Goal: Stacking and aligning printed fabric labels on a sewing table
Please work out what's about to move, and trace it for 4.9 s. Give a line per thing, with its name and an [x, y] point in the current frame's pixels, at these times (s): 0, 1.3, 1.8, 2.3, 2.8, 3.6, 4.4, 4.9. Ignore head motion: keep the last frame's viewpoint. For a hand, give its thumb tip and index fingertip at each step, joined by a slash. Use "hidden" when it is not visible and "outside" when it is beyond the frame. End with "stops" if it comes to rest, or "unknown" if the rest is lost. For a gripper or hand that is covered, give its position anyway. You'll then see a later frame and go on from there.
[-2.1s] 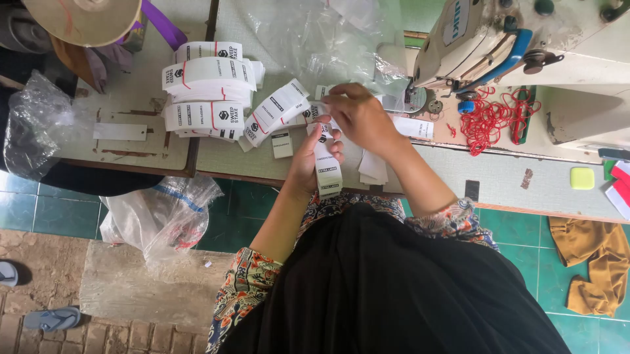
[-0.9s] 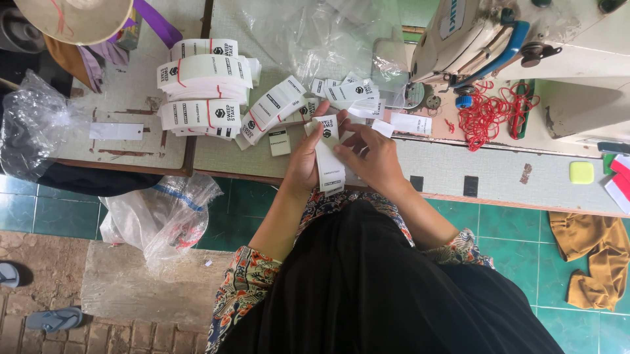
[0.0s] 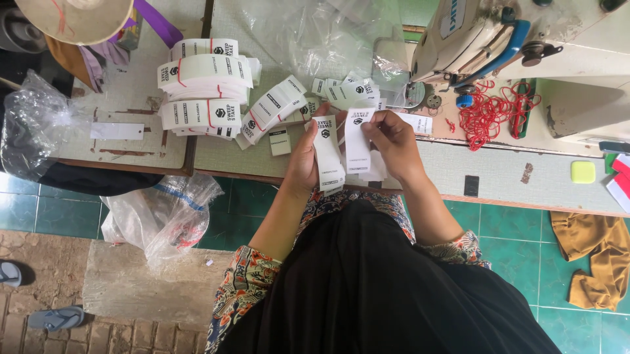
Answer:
white printed label: [337, 90] [331, 89] [333, 91] [323, 122] hidden hidden hidden hidden
white printed label: hidden hidden hidden [356, 101] [351, 109] [326, 137] hidden hidden
small bunch of white labels: [377, 165] [377, 165] [377, 165] [377, 165] [377, 165] [377, 165] [377, 165] [374, 147]
left hand: [316, 122]/[329, 104] [316, 123]/[316, 109] [315, 122]/[322, 112] [310, 115]/[334, 106] [324, 128]/[322, 112] [316, 122]/[336, 113] [316, 124]/[321, 115] [315, 120]/[321, 112]
right hand: [367, 126]/[367, 125] [338, 108]/[333, 89] [336, 95]/[337, 94] [327, 139]/[330, 146] [372, 121]/[357, 114] [347, 157]/[327, 153] [383, 149]/[388, 155] [360, 171]/[369, 151]

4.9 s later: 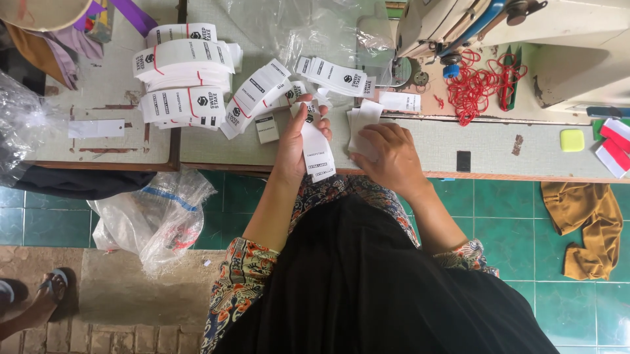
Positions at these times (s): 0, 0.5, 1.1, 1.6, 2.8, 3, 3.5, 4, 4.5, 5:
stack of white printed labels: [316, 146] [317, 144] [319, 144] [321, 146] [325, 153] stops
small bunch of white labels: [365, 130] [366, 136] [382, 155] [394, 154] [358, 144] [357, 142] [361, 133] [343, 118] [350, 119] [387, 108]
left hand: [303, 106]/[309, 97] [303, 103]/[310, 95] [304, 103]/[312, 94] [325, 113]/[327, 94] [335, 114]/[333, 114] [336, 112]/[334, 112] [335, 112]/[332, 113] [336, 118]/[333, 117] [337, 116]/[335, 113] [330, 113]/[328, 113]
right hand: [352, 155]/[361, 134] [351, 152]/[357, 132] [389, 130]/[384, 125] [396, 102]/[390, 92] [351, 117]/[358, 113] [356, 117]/[361, 115] [366, 114]/[366, 104] [357, 111]/[361, 112] [355, 115]/[357, 115] [385, 101]/[388, 106]

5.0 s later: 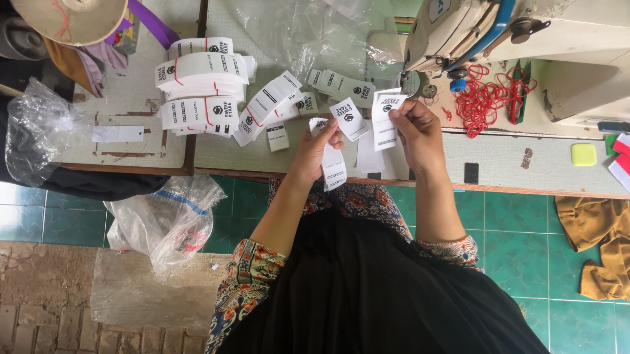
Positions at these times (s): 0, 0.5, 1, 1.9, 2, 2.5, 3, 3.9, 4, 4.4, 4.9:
stack of white printed labels: [331, 158] [329, 158] [326, 151] [326, 144] [325, 147] stops
small bunch of white labels: [385, 118] [349, 121] [331, 149] hidden hidden hidden hidden hidden hidden hidden hidden
white printed label: [342, 87] [342, 87] [342, 87] [342, 87] [342, 87] [335, 84] [334, 92] [341, 106] [342, 107] [334, 109] [329, 110]
left hand: [337, 122]/[335, 122] [322, 113]/[328, 99] [313, 109]/[312, 95] [305, 106]/[304, 97] [303, 111]/[303, 100] [309, 113]/[312, 105] [320, 116]/[323, 104] [310, 118]/[317, 96] stops
right hand: [390, 111]/[394, 115] [356, 114]/[352, 115] [326, 129]/[330, 125] [348, 123]/[345, 111] [355, 103]/[353, 86] [349, 84]/[344, 84] [352, 98]/[349, 98] [371, 105]/[350, 96] [359, 101]/[348, 94] [345, 111]/[330, 96] [339, 109]/[339, 103]

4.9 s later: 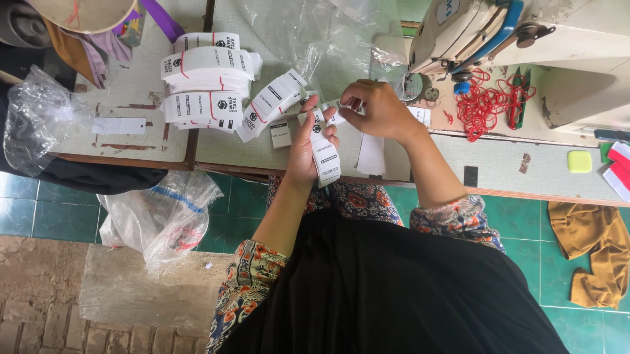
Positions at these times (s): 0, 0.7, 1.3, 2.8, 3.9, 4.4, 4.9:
white printed label: [333, 111] [320, 140] hidden hidden hidden hidden hidden
left hand: [310, 115]/[316, 99] [311, 113]/[311, 100] [312, 116]/[316, 109] [298, 115]/[312, 110] stops
right hand: [343, 111]/[343, 105] [332, 160]/[317, 163] [334, 119]/[336, 102] [344, 117]/[339, 102] [337, 124]/[333, 113] [337, 119]/[333, 111] [344, 106]/[341, 108]

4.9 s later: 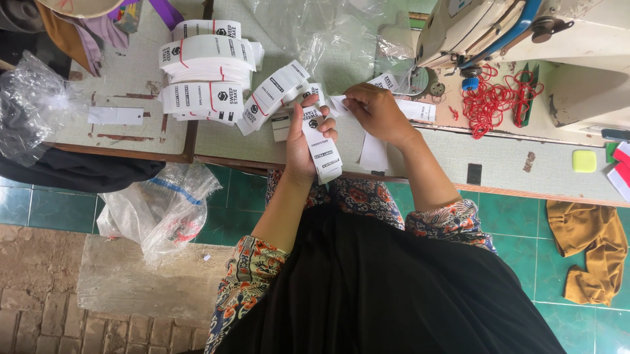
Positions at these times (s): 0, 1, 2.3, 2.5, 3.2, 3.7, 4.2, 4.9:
white printed label: [343, 104] [343, 92] [345, 87] [345, 86] [324, 116] [323, 144] hidden hidden
white printed label: hidden hidden hidden hidden [347, 86] [347, 86] [346, 84] [325, 137]
left hand: [297, 106]/[316, 98] [312, 108]/[326, 105] [308, 109]/[315, 105] [307, 108]/[315, 108] [313, 102]/[327, 95] [313, 110]/[319, 98] stops
right hand: [346, 100]/[343, 102] [358, 89]/[351, 90] [336, 108]/[339, 97] [337, 107]/[339, 98] [336, 117]/[334, 119] [336, 159]/[329, 149] [341, 105]/[342, 95] [324, 156]/[324, 148]

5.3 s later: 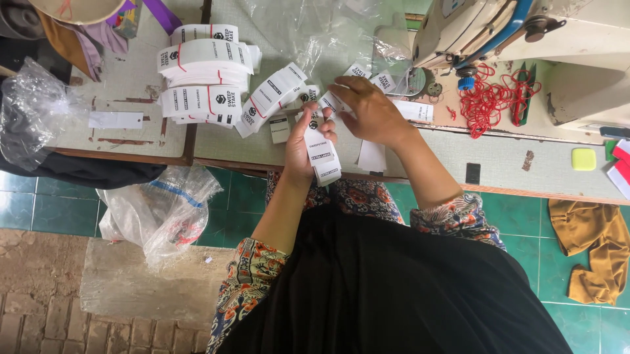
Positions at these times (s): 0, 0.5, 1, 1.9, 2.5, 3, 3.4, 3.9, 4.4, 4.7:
white printed label: [344, 87] [341, 99] [323, 142] hidden hidden hidden hidden hidden hidden hidden
white printed label: [379, 84] [379, 84] [379, 84] [349, 98] [342, 97] [346, 100] [332, 134] [329, 137] [347, 140] [325, 147]
left hand: [308, 113]/[315, 107] [312, 109]/[323, 100] [309, 111]/[319, 93] [309, 110]/[321, 102] [310, 109]/[322, 99] [311, 110]/[322, 98] [314, 110]/[325, 97] [312, 109]/[323, 95] stops
right hand: [343, 114]/[330, 91] [342, 98]/[338, 92] [327, 163]/[319, 157] [349, 104]/[345, 95] [344, 107]/[343, 104] [348, 93]/[345, 95] [335, 155]/[330, 156] [338, 150]/[331, 147] [358, 143]/[349, 127] [333, 152]/[327, 144]

